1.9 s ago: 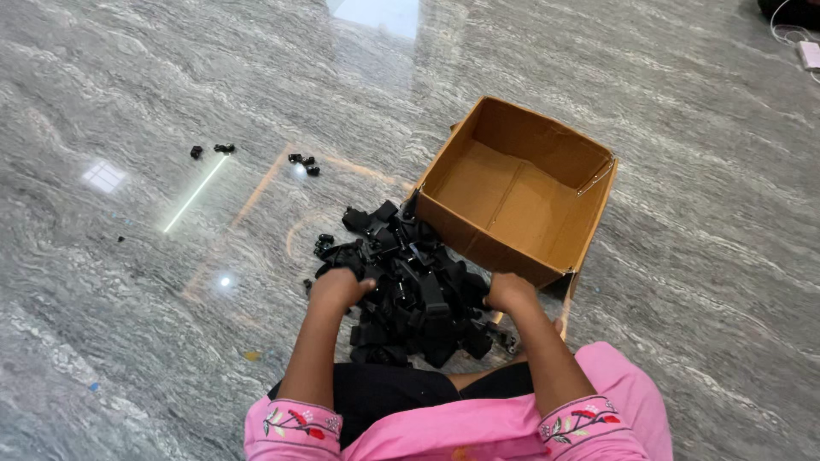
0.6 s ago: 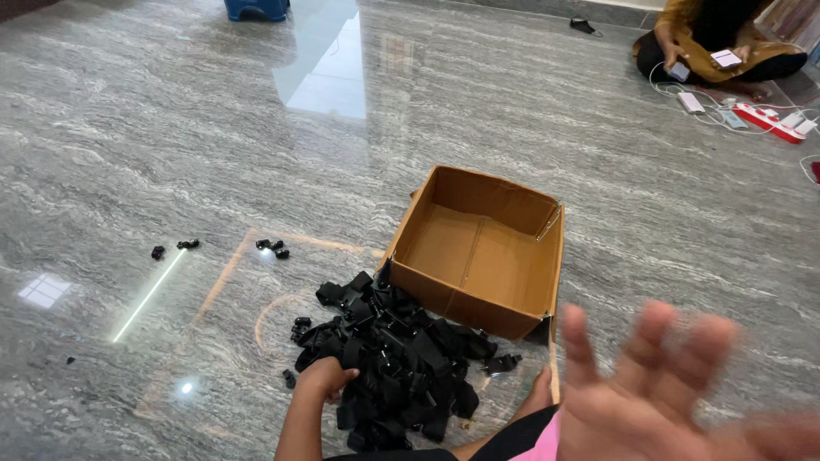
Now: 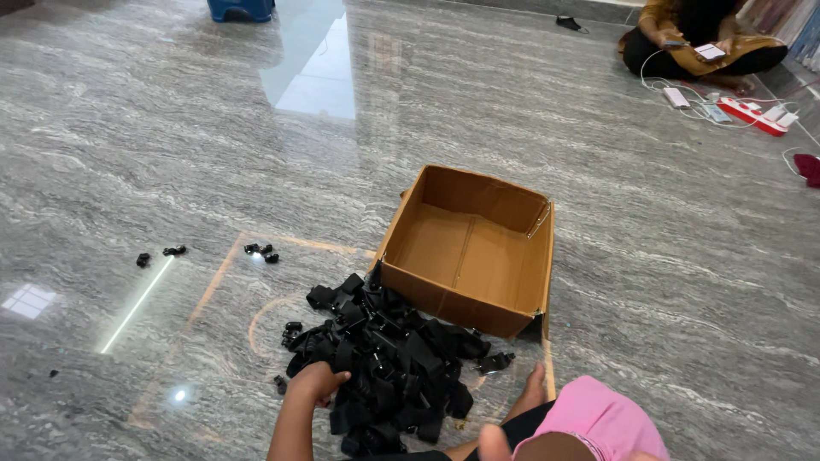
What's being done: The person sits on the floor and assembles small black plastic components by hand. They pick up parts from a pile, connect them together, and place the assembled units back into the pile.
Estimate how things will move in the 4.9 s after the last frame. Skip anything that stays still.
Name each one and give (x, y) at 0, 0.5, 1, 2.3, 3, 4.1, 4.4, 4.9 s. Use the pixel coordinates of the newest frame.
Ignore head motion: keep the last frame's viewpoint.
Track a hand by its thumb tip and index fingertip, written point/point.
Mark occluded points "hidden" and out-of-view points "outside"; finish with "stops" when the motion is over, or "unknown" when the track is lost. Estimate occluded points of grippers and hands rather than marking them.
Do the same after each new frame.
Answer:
black phone clamp: hidden hidden hidden (449, 331) (341, 346) hidden hidden (380, 338)
black elastic strap with mount: hidden hidden hidden (427, 362) (340, 327) (356, 335) (364, 329) (371, 321)
left hand: (348, 376)/(326, 394) (345, 370)/(323, 388) (327, 353)/(311, 351) (437, 359)/(440, 351) (353, 345)/(332, 326) (372, 345)/(339, 330) (374, 345)/(342, 329) (395, 347)/(340, 310)
right hand: outside/(546, 390) (476, 283)/(400, 245) (429, 337)/(439, 301) (454, 301)/(445, 296) (447, 301)/(445, 292) outside/(443, 457) outside (403, 402)/(397, 346)

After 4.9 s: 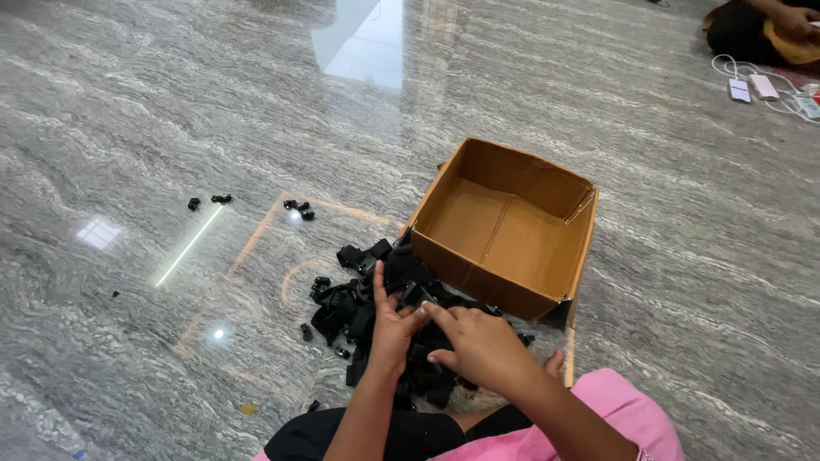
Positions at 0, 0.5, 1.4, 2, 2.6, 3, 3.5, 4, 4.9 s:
black phone clamp: (413, 297) (449, 284) (471, 276) (479, 281) (488, 283) (486, 286) (495, 276) (517, 268) (486, 275)
black elastic strap with mount: (405, 279) (415, 290) (438, 312) (457, 336) (465, 334) (461, 333) (479, 346) (489, 338) (464, 341)
left hand: (426, 308)/(376, 265) (414, 301)/(397, 269) (435, 311)/(434, 297) (452, 322)/(445, 315) (453, 316)/(446, 325) (443, 307)/(438, 318) (460, 320)/(450, 332) (470, 325)/(479, 309) (442, 305)/(432, 321)
right hand: (430, 359)/(429, 306) (455, 283)/(455, 272) (470, 265)/(460, 258) (470, 272)/(468, 266) (470, 283)/(474, 272) (468, 288)/(474, 273) (479, 273)/(481, 264) (503, 258)/(505, 249) (473, 274)/(475, 264)

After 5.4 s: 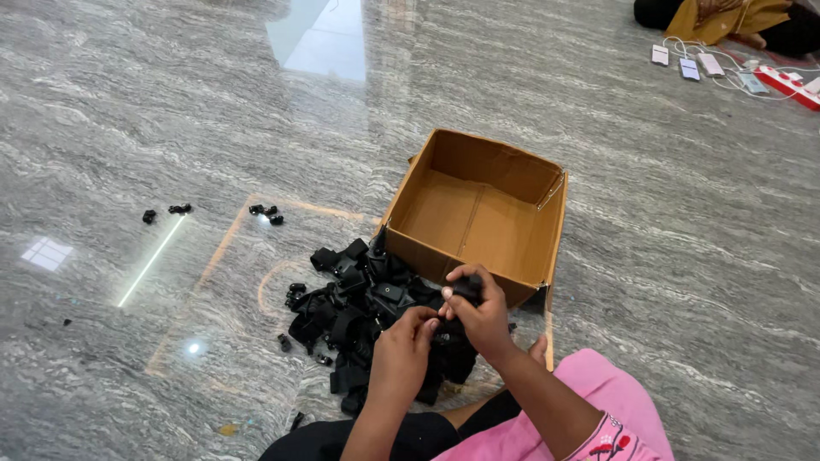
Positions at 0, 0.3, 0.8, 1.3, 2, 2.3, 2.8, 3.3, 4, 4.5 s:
black phone clamp: (465, 292) (485, 285) (478, 284) (482, 281) (479, 282) (484, 281) (478, 287) (479, 287) (471, 291) (477, 279)
black elastic strap with mount: (448, 348) (453, 350) (459, 352) (457, 346) (458, 348) (460, 353) (459, 350) (463, 354) (457, 349) (451, 314)
left hand: (434, 322)/(431, 319) (429, 323)/(436, 302) (436, 323)/(427, 345) (445, 327)/(441, 320) (441, 325)/(435, 328) (442, 335)/(447, 319) (429, 317)/(431, 314) (438, 323)/(437, 332) (429, 322)/(433, 316) (399, 312)/(413, 315)
right hand: (447, 294)/(452, 281) (467, 281)/(469, 269) (464, 283)/(464, 272) (468, 276)/(468, 268) (461, 282)/(462, 271) (465, 280)/(467, 269) (457, 289)/(462, 276) (458, 290)/(463, 277) (451, 293)/(455, 280) (460, 282)/(460, 265)

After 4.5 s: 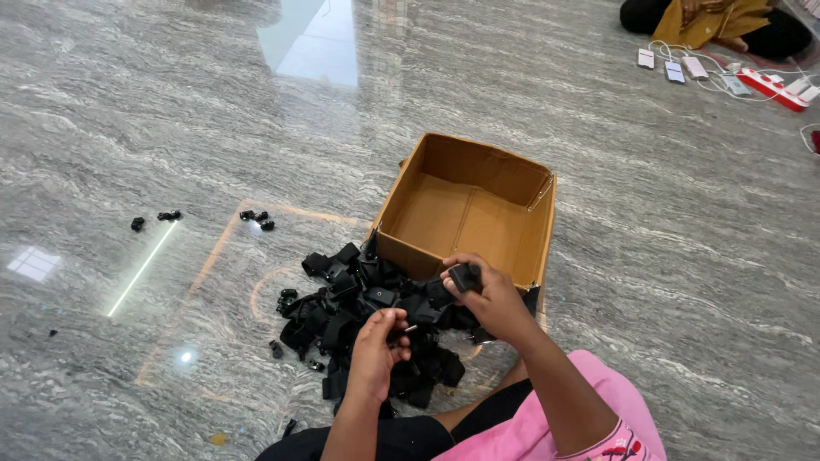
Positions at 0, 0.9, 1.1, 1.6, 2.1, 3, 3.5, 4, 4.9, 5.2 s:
black phone clamp: (464, 278) (525, 282) (542, 280) (464, 300) (368, 306) (424, 279) (368, 342) (376, 330) (393, 306) (373, 317)
black elastic strap with mount: (438, 314) (488, 363) (496, 363) (436, 361) (373, 350) (420, 308) (379, 367) hidden hidden hidden
left hand: (388, 313)/(402, 316) (484, 364)/(482, 344) (464, 353)/(470, 342) (434, 339)/(435, 327) (356, 318)/(361, 307) (309, 305)/(326, 300) (318, 313)/(327, 305) (324, 313)/(335, 306) (367, 314)/(392, 314) (382, 315)/(392, 306)
right hand: (446, 281)/(447, 264) (504, 279)/(508, 272) (521, 274)/(528, 268) (461, 313)/(464, 246) (641, 340)/(575, 312) (428, 278)/(424, 258) (395, 319)/(393, 311) (383, 375)/(380, 352) (407, 311)/(395, 295) (409, 332)/(399, 318)

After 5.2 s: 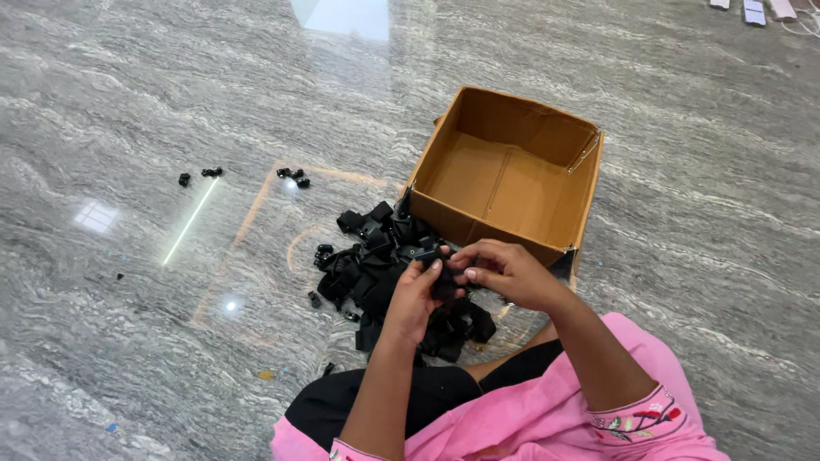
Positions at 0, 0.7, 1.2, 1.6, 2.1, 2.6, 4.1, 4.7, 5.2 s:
black phone clamp: (429, 261) (398, 262) (405, 251) (390, 237) (387, 244) (383, 244) (369, 273) (386, 274) (389, 283)
black phone clamp with metal screw: (513, 283) (507, 291) (483, 274) (453, 253) (458, 263) (459, 265) (440, 268) (455, 265) (450, 287)
left hand: (436, 260)/(446, 252) (406, 267)/(400, 251) (410, 260)/(403, 240) (395, 245)/(390, 228) (395, 250)/(378, 225) (395, 253)/(382, 221) (407, 270)/(379, 261) (415, 262)/(411, 254) (418, 285)/(423, 275)
right hand: (466, 276)/(455, 262) (500, 284)/(505, 274) (490, 303)/(499, 290) (469, 275)/(466, 248) (467, 286)/(462, 253) (469, 287)/(466, 253) (445, 273)/(454, 266) (467, 251)/(462, 262) (456, 261)/(459, 292)

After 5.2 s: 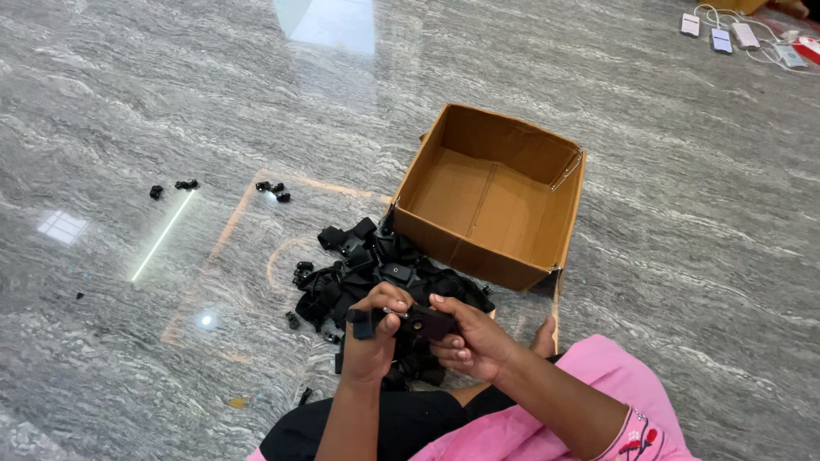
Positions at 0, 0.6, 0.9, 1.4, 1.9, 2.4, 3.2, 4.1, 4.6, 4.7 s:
black phone clamp: (366, 321) (363, 321) (361, 308) (370, 307) (396, 291) (336, 294) stops
black phone clamp with metal screw: (430, 323) (428, 324) (420, 321) (430, 321) hidden hidden (466, 313) (466, 313) hidden hidden
black elastic strap: hidden hidden hidden hidden hidden (436, 290) (438, 282) (459, 268) (425, 283) (410, 284)
left hand: (397, 323)/(403, 311) (387, 320)/(394, 311) (391, 298)/(392, 294) (396, 291)/(398, 288) (394, 295)/(387, 276) (343, 294)/(330, 277) (343, 282)/(339, 273) stops
right hand: (438, 294)/(441, 327) (436, 296)/(423, 333) (434, 300)/(426, 324) (419, 329)/(417, 312) (432, 305)/(444, 295) (444, 292)/(452, 288) (449, 265)/(444, 261) (470, 243)/(469, 249) (426, 281)/(424, 271) (410, 279)/(409, 273)

